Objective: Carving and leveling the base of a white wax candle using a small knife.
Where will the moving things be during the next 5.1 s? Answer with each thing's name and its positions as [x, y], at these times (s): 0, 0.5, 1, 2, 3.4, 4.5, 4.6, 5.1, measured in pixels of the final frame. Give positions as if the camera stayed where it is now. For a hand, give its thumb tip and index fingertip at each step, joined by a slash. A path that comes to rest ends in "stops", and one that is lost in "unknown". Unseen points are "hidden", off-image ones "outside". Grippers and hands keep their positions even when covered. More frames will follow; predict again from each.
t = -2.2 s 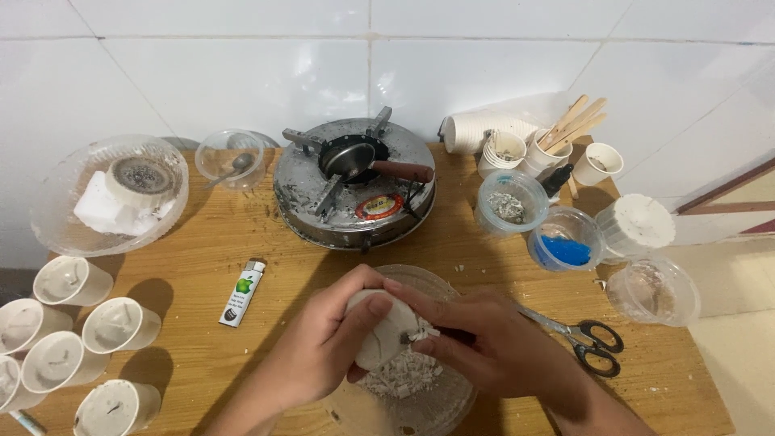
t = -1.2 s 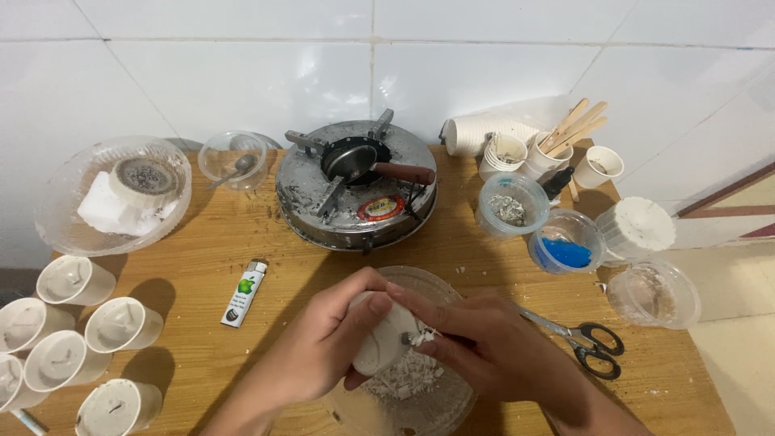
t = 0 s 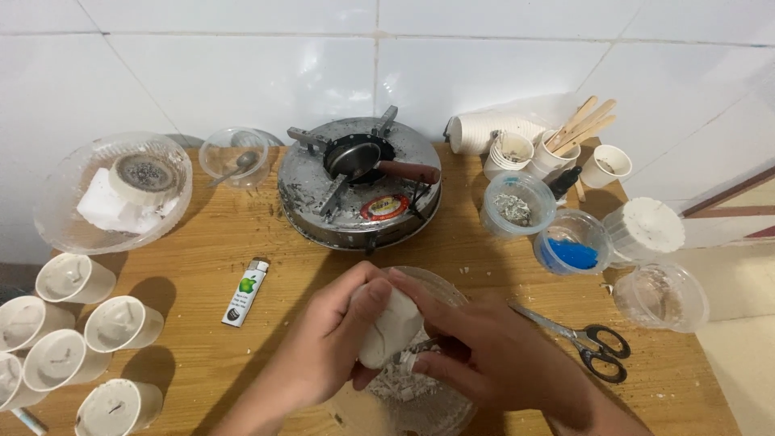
left hand: [387, 282]/[401, 312] [391, 283]/[396, 318] [390, 283]/[392, 319] [382, 277]/[401, 307] [372, 278]/[404, 302] [379, 279]/[417, 308] [380, 281]/[415, 313] [375, 279]/[400, 304]
right hand: [412, 362]/[390, 274] [419, 357]/[398, 279] [425, 342]/[393, 280] [420, 353]/[396, 277] [408, 367]/[398, 274] [416, 370]/[395, 279] [419, 369]/[396, 284] [410, 369]/[394, 271]

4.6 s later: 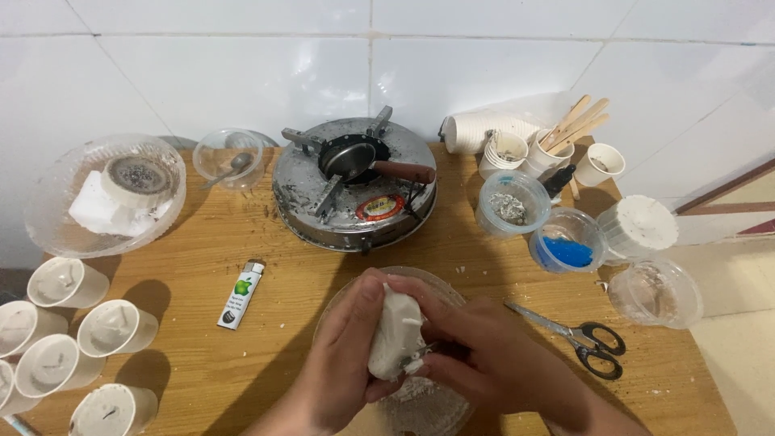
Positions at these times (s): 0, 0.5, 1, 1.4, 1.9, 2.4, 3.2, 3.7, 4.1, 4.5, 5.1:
white wax candle: [395, 331] [392, 321] [395, 324] [394, 321] [394, 323] [393, 323] [388, 324] [382, 320] [384, 322] [386, 323] [386, 331]
small knife: [427, 351] [424, 349] [426, 339] [423, 348] [425, 341] [429, 333] [428, 333] [419, 339] [419, 339] [423, 333] [425, 352]
left hand: [374, 280]/[410, 312] [370, 278]/[395, 302] [373, 285]/[394, 308] [372, 282]/[390, 303] [376, 284]/[394, 304] [378, 286]/[396, 304] [380, 290]/[394, 308] [375, 283]/[386, 308] [377, 285]/[386, 309] [379, 286]/[388, 310] [371, 270]/[399, 308]
right hand: [415, 367]/[391, 282] [406, 368]/[389, 270] [413, 355]/[390, 276] [409, 364]/[388, 269] [413, 352]/[387, 274] [412, 346]/[387, 275] [413, 351]/[388, 280] [405, 354]/[385, 274] [407, 355]/[385, 273] [410, 348]/[383, 276] [407, 366]/[385, 277]

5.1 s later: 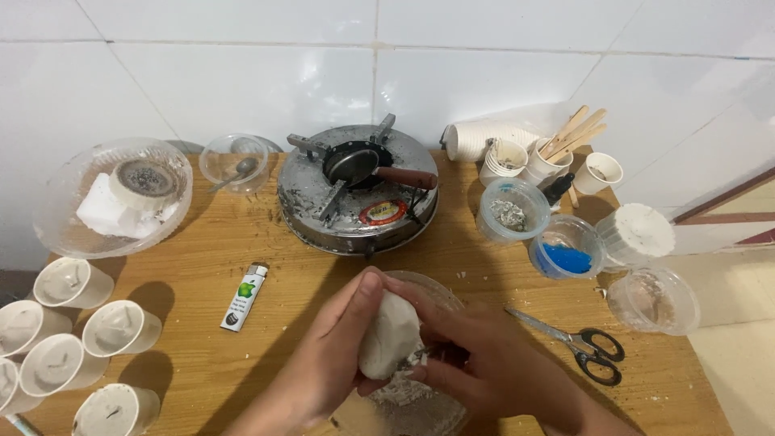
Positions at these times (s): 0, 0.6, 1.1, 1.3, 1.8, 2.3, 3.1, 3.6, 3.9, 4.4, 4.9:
left hand: [374, 274]/[401, 312] [384, 284]/[413, 317] [377, 276]/[411, 315] [378, 277]/[410, 315] [380, 278]/[410, 321] [382, 277]/[420, 313] [386, 286]/[417, 315] [391, 289]/[396, 317] [394, 298]/[400, 322] [392, 299]/[413, 320] [393, 301]/[399, 321]
right hand: [409, 368]/[388, 280] [415, 367]/[392, 285] [403, 383]/[385, 283] [404, 382]/[386, 282] [409, 376]/[393, 283] [414, 367]/[391, 285] [419, 356]/[391, 288] [411, 361]/[392, 288] [414, 361]/[391, 290] [416, 371]/[394, 297] [413, 365]/[389, 293]

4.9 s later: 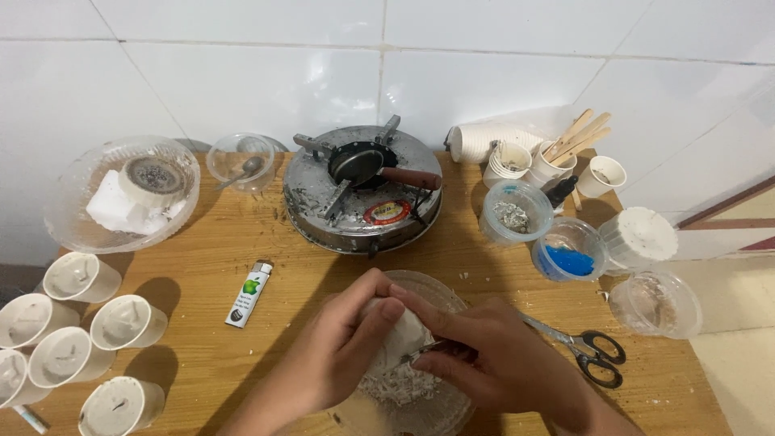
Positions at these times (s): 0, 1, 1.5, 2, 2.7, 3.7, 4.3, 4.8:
white wax candle: [394, 338] [392, 346] [395, 350] [397, 356] [382, 314] [392, 331] [363, 264] [341, 284]
small knife: [431, 349] [432, 360] [438, 356] [441, 353] [415, 337] [424, 344] [405, 268] [379, 285]
left hand: [397, 300]/[403, 320] [385, 289]/[390, 328] [391, 290]/[397, 331] [394, 297]/[412, 336] [391, 286]/[398, 292] [390, 288]/[403, 311] [346, 219]/[374, 242] [317, 240]/[363, 252]
right hand: [416, 363]/[394, 292] [417, 377]/[396, 296] [421, 369]/[396, 299] [427, 362]/[397, 304] [403, 350]/[390, 272] [413, 357]/[395, 289] [402, 284]/[347, 218] [379, 302]/[322, 239]

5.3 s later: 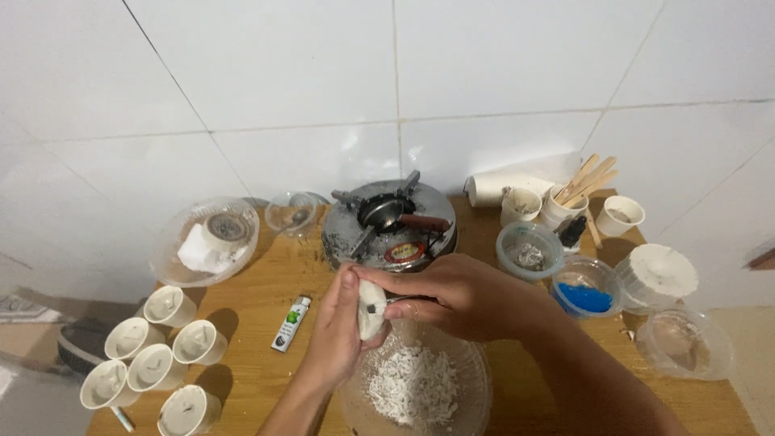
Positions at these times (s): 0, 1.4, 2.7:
left hand: [350, 275]/[378, 289] [354, 294]/[372, 294] [343, 289]/[368, 295]

